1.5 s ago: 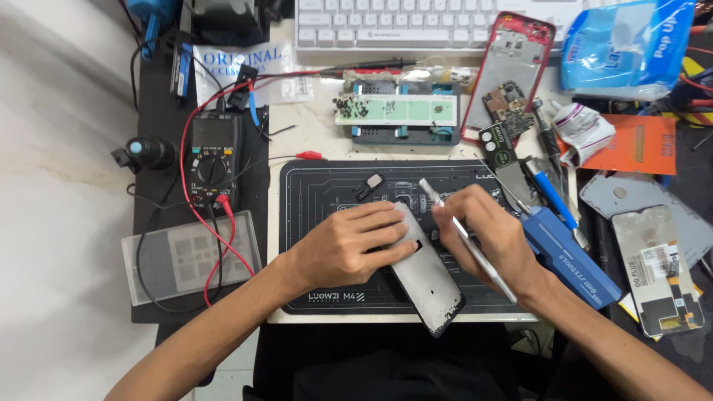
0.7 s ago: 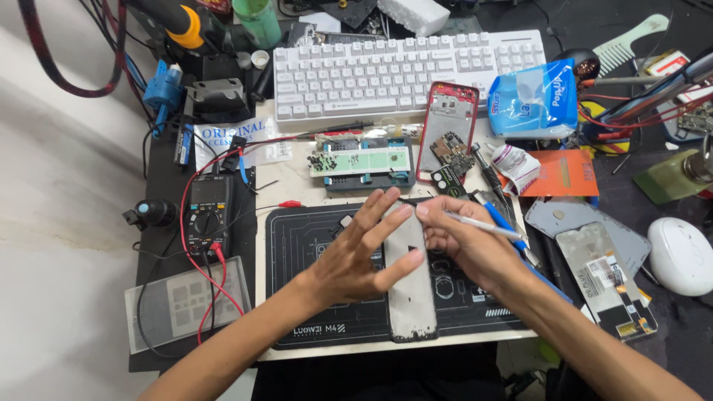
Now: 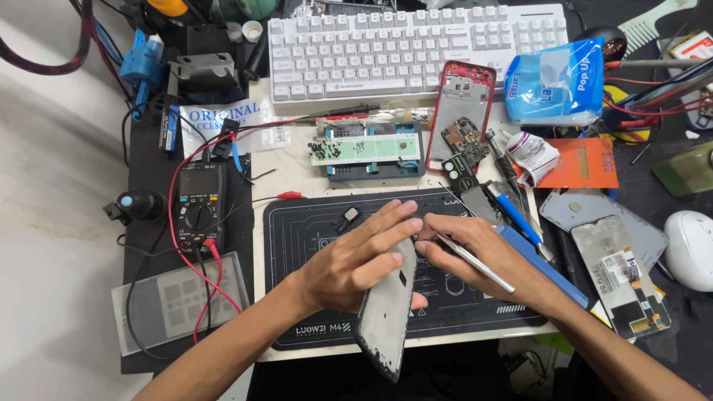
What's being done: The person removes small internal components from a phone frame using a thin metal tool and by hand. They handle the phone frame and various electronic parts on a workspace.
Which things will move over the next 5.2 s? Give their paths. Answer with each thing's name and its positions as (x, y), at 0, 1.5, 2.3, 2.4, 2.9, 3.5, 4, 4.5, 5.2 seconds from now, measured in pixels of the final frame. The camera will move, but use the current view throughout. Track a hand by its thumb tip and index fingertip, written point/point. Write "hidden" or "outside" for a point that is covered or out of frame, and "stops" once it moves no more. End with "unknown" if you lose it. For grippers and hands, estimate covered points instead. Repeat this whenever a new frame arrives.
grey phone frame with black rim: (389, 303) (358, 308) (401, 295) (397, 298) (402, 302) (412, 308) (416, 306) (417, 307) (411, 308)
thin silver craft knife: (466, 256) (503, 252) (478, 284) (477, 287) (480, 297) (476, 299) (477, 303) (470, 308) (464, 303)
left hand: (425, 309)/(396, 261) (418, 336)/(369, 260) (393, 301)/(396, 284) (385, 309)/(401, 289) (392, 317)/(405, 290) (403, 313)/(411, 290) (406, 314)/(412, 289) (406, 314)/(415, 289) (398, 316)/(412, 290)
right hand: (422, 251)/(427, 245) (445, 228)/(455, 253) (442, 265)/(446, 259) (442, 270)/(448, 255) (439, 278)/(447, 268) (436, 282)/(445, 270) (436, 282)/(446, 274) (432, 285)/(442, 273) (430, 283)/(440, 271)

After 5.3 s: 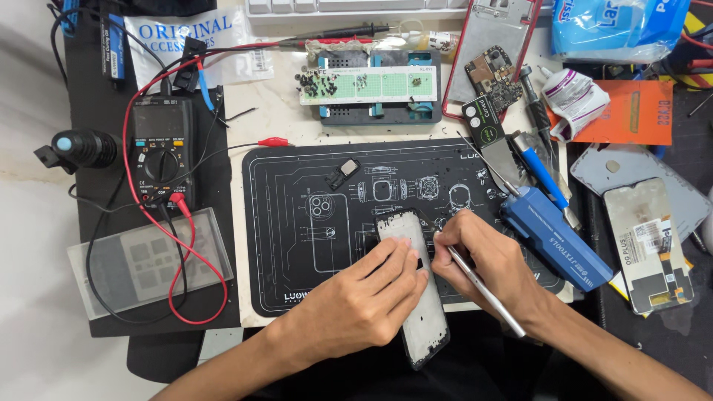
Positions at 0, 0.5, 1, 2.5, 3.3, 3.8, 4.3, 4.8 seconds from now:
grey phone frame with black rim: (414, 287) (381, 275) (418, 288) (422, 289) (412, 291) (416, 292) (297, 235) (264, 159)
thin silver craft knife: (474, 278) (477, 270) (482, 286) (469, 278) (469, 273) (475, 271) (494, 264) (409, 253)
left hand: (400, 292)/(418, 266) (365, 283)/(398, 266) (404, 293)/(421, 265) (408, 293)/(426, 270) (393, 293)/(416, 271) (401, 306)/(415, 271) (305, 248)/(311, 210) (266, 180)/(277, 165)
right hand: (436, 252)/(450, 244) (437, 250)/(442, 235) (442, 258)/(456, 249) (434, 252)/(446, 244) (432, 252)/(443, 240) (437, 251)/(448, 239) (442, 238)/(441, 227) (389, 249)/(378, 229)

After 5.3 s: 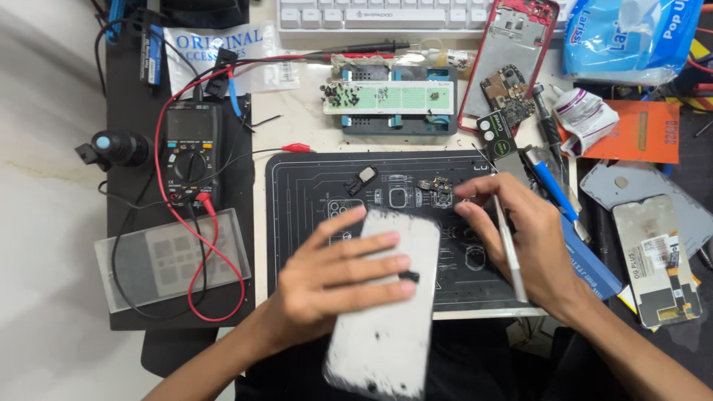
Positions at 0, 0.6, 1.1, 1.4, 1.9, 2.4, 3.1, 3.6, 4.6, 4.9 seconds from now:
grey phone frame with black rim: (385, 301) (411, 320) (412, 320) (409, 321) (405, 317) (399, 321) (392, 292) (398, 292) (384, 286) (371, 281)
thin silver craft knife: (506, 236) (512, 264) (473, 267) (466, 266) (498, 274) (520, 271) (501, 276) (479, 277) (471, 279) (472, 268)
left hand: (389, 297)/(407, 285) (401, 328)/(422, 308) (395, 337)/(420, 305) (399, 334)/(421, 307) (401, 324)/(425, 312) (397, 334)/(420, 326) (385, 296)/(407, 279) (384, 299)/(408, 278) (373, 292)/(400, 275) (358, 270)/(395, 270)
right hand: (462, 209)/(466, 193) (447, 258)/(449, 249) (452, 250)/(448, 234) (458, 259)/(443, 232) (464, 242)/(465, 236) (469, 237)/(470, 247) (467, 246)/(465, 227) (444, 260)/(454, 249) (438, 264)/(447, 250) (439, 264)/(444, 248)

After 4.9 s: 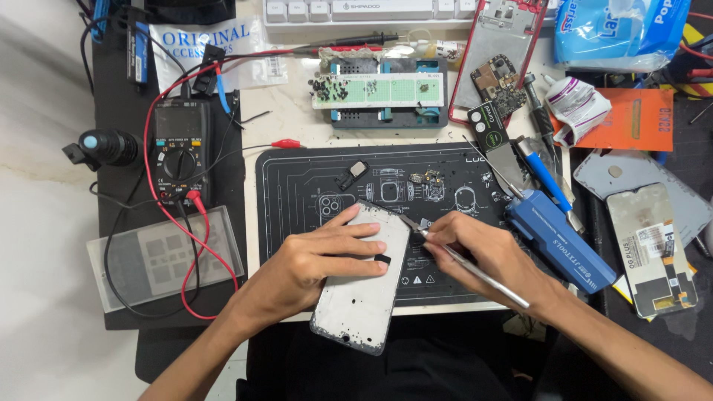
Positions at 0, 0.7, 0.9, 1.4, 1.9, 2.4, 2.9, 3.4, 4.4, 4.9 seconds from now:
grey phone frame with black rim: (363, 278) (384, 282) (388, 287) (382, 286) (384, 284) (385, 282) (392, 285) (386, 282) (376, 281) (369, 276)
thin silver craft knife: (465, 263) (468, 274) (465, 277) (468, 267) (470, 270) (483, 273) (481, 273) (474, 274) (474, 272) (468, 269)
left hand: (351, 268)/(386, 266) (372, 288)/(395, 271) (376, 291)/(399, 272) (372, 287)/(395, 272) (374, 287)/(396, 272) (376, 288)/(397, 271) (382, 291)/(401, 273) (375, 293)/(398, 272) (363, 282)/(391, 271) (358, 286)/(388, 268)
right hand: (432, 259)/(436, 244) (432, 256)/(447, 248) (430, 259)/(443, 249) (433, 257)/(441, 243) (444, 256)/(447, 236) (443, 256)/(455, 241) (437, 255)/(451, 242) (434, 255)/(444, 240) (437, 258)/(445, 244) (437, 259)/(436, 241)

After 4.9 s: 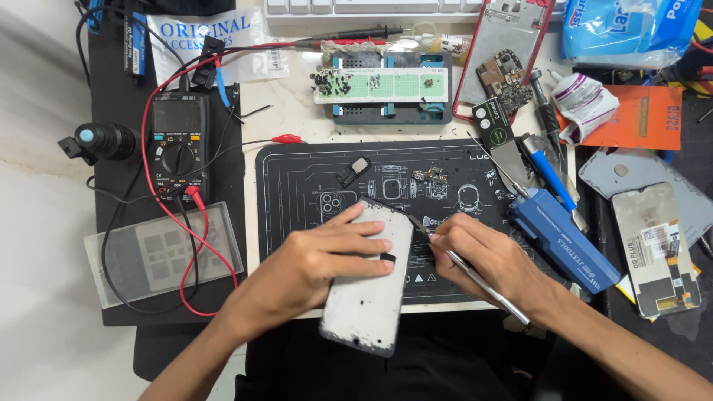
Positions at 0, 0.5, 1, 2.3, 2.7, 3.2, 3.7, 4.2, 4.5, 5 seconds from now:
grey phone frame with black rim: (369, 277) (362, 276) (381, 284) (368, 277) (355, 265) (356, 264) (357, 267) (357, 267) (353, 258) (355, 245)
thin silver craft knife: (469, 271) (489, 261) (483, 275) (480, 273) (475, 257) (475, 268) (484, 281) (484, 271) (440, 274) (435, 272)
left hand: (358, 288)/(389, 270) (349, 266)/(386, 264) (368, 288)/(394, 274) (356, 286)/(386, 271) (347, 257)/(377, 258) (346, 248)/(380, 256) (345, 255)/(379, 258) (337, 262)/(381, 259) (328, 237)/(379, 223) (364, 287)/(367, 220)
right hand: (437, 260)/(437, 242) (450, 246)/(455, 234) (438, 255)/(446, 240) (437, 258)/(446, 243) (438, 249)/(434, 228) (439, 248)/(455, 241) (459, 265)/(474, 259) (435, 273)/(432, 235) (411, 257)/(402, 232) (407, 259)/(397, 235)

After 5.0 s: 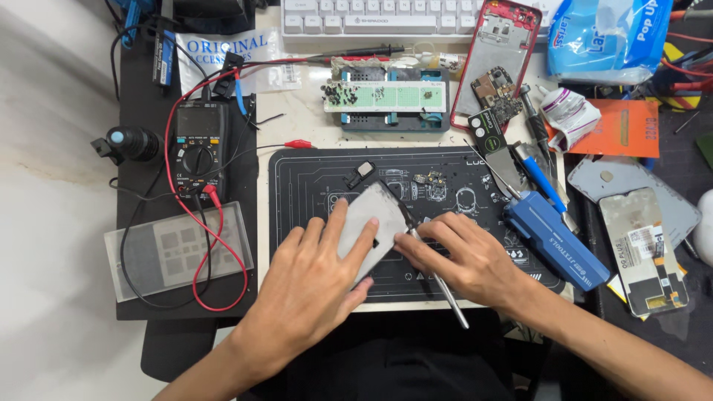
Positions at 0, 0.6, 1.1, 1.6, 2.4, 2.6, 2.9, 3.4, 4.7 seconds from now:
thin silver craft knife: (435, 271) (474, 275) (465, 275) (463, 276) (461, 273) stops
right hand: (408, 260)/(398, 235) (446, 259)/(451, 244) (435, 266)/(440, 248) stops

